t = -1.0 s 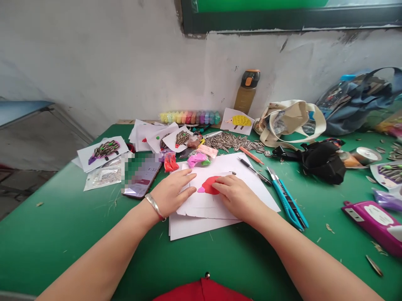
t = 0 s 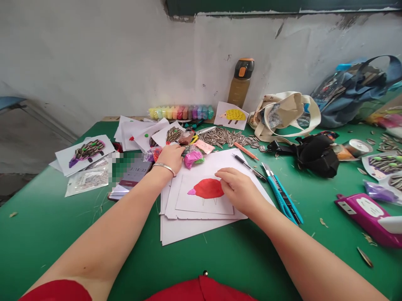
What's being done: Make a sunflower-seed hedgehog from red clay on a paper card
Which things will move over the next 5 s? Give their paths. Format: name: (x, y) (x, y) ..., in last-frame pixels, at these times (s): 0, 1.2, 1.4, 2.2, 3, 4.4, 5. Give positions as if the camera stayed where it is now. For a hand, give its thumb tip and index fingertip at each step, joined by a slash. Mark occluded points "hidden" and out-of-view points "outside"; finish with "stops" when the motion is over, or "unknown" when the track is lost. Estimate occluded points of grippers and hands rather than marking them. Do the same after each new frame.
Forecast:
small plastic bag of black clay: (185, 150) (205, 189) (202, 190) (200, 201) (200, 204) (197, 197) (195, 193)
left hand: (180, 156)/(185, 150) (206, 186)/(210, 186) (206, 189)/(207, 193) (212, 197)/(211, 201) (210, 207)/(208, 210) (208, 197)/(206, 198) (210, 197)/(203, 199)
right hand: (224, 180)/(213, 177) (213, 177)/(212, 183) (215, 177)/(211, 179) (207, 195)/(218, 198) (213, 203)/(221, 205) (213, 189)/(218, 192) (208, 193)/(208, 197)

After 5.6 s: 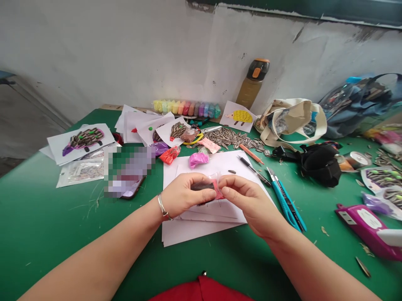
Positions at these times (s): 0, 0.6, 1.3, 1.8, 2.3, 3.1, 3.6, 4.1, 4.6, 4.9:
small plastic bag of black clay: (206, 191) (207, 189) (206, 188) (204, 185) (207, 194) (208, 196) (187, 168) stops
left hand: (221, 193)/(213, 195) (222, 196)/(217, 196) (223, 196)/(222, 190) (218, 190)/(212, 190) (220, 204)/(217, 200) (221, 202)/(218, 201) (197, 162)/(192, 163) stops
right hand: (221, 187)/(221, 192) (221, 187)/(221, 185) (218, 190)/(220, 192) (226, 190)/(217, 189) (222, 197)/(212, 192) (223, 197)/(217, 197) (232, 174)/(230, 178) (230, 179)/(233, 180) (231, 176)/(229, 179) (229, 179)/(227, 173)

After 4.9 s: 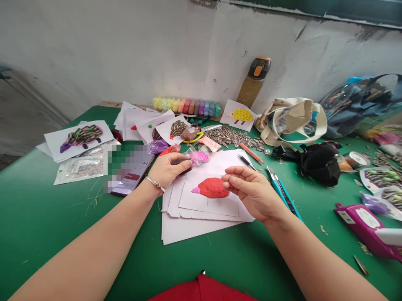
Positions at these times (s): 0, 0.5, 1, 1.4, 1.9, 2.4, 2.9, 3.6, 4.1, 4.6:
right hand: (230, 177)/(227, 172) (224, 180)/(223, 176) (225, 179)/(224, 178) (222, 181)/(220, 181) (199, 187)/(196, 193) (198, 190)/(195, 193) (205, 190)/(197, 192) (199, 190)/(198, 194) (203, 190)/(197, 195) (202, 194)/(196, 197)

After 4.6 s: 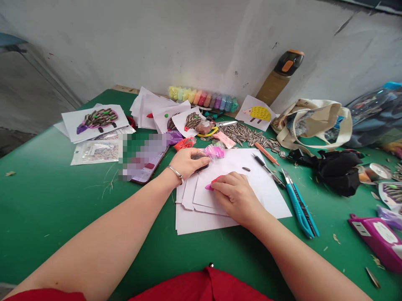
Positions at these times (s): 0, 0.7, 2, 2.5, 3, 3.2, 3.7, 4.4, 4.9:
small plastic bag of black clay: (201, 161) (201, 161) (219, 179) (220, 179) (222, 180) (222, 182) (223, 187) stops
left hand: (215, 160)/(210, 157) (215, 160)/(210, 157) (229, 181)/(227, 181) (230, 181)/(227, 181) (232, 181)/(231, 182) (233, 183)/(232, 184) (233, 191)/(230, 192) (232, 194)/(230, 192) (234, 192)/(233, 190)
right hand: (217, 189)/(209, 191) (225, 185)/(215, 187) (240, 175)/(238, 182) (236, 177)/(232, 183) (241, 174)/(243, 185) (242, 180)/(242, 186) (237, 193)/(242, 191) (238, 198)/(241, 196) (235, 193)/(237, 190)

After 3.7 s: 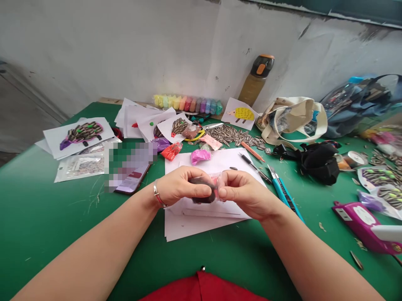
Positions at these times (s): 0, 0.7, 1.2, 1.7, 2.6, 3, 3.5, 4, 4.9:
small plastic bag of black clay: (205, 190) (206, 190) (204, 188) (204, 190) (213, 165) (213, 171) (211, 174) (207, 181) (207, 183)
left hand: (213, 193)/(213, 194) (213, 196)/(213, 194) (216, 194)/(217, 192) (213, 195)/(214, 196) (206, 167)/(202, 149) (215, 178)/(214, 180) (218, 183)/(215, 155) (217, 186)/(218, 182) (216, 186)/(217, 186)
right hand: (218, 194)/(223, 192) (220, 199)/(222, 197) (216, 195)/(219, 191) (216, 189)/(219, 190) (221, 177)/(225, 177) (213, 184)/(209, 181) (223, 172)/(223, 181) (220, 184)/(223, 184) (215, 189)/(221, 188)

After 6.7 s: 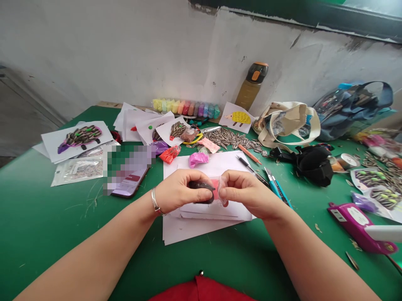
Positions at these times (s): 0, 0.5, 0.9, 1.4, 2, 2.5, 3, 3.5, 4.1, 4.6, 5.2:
small plastic bag of black clay: (204, 190) (200, 177) (202, 178) (201, 178) (202, 180) (201, 179) (198, 175) (201, 179) (202, 185) (203, 186) (192, 173)
left hand: (213, 196)/(215, 194) (213, 182)/(210, 179) (212, 185)/(212, 181) (211, 182)/(209, 183) (212, 184)/(212, 182) (209, 182)/(209, 182) (207, 180)/(207, 179) (210, 183)/(210, 183) (214, 189)/(212, 189) (214, 189)/(211, 190) (202, 170)/(199, 169)
right hand: (219, 193)/(223, 194) (217, 182)/(214, 175) (213, 182)/(211, 180) (217, 183)/(217, 186) (212, 185)/(210, 181) (217, 183)/(213, 174) (219, 181)/(217, 176) (222, 180)/(211, 177) (218, 186)/(208, 184) (219, 183)/(216, 188) (230, 166)/(228, 174)

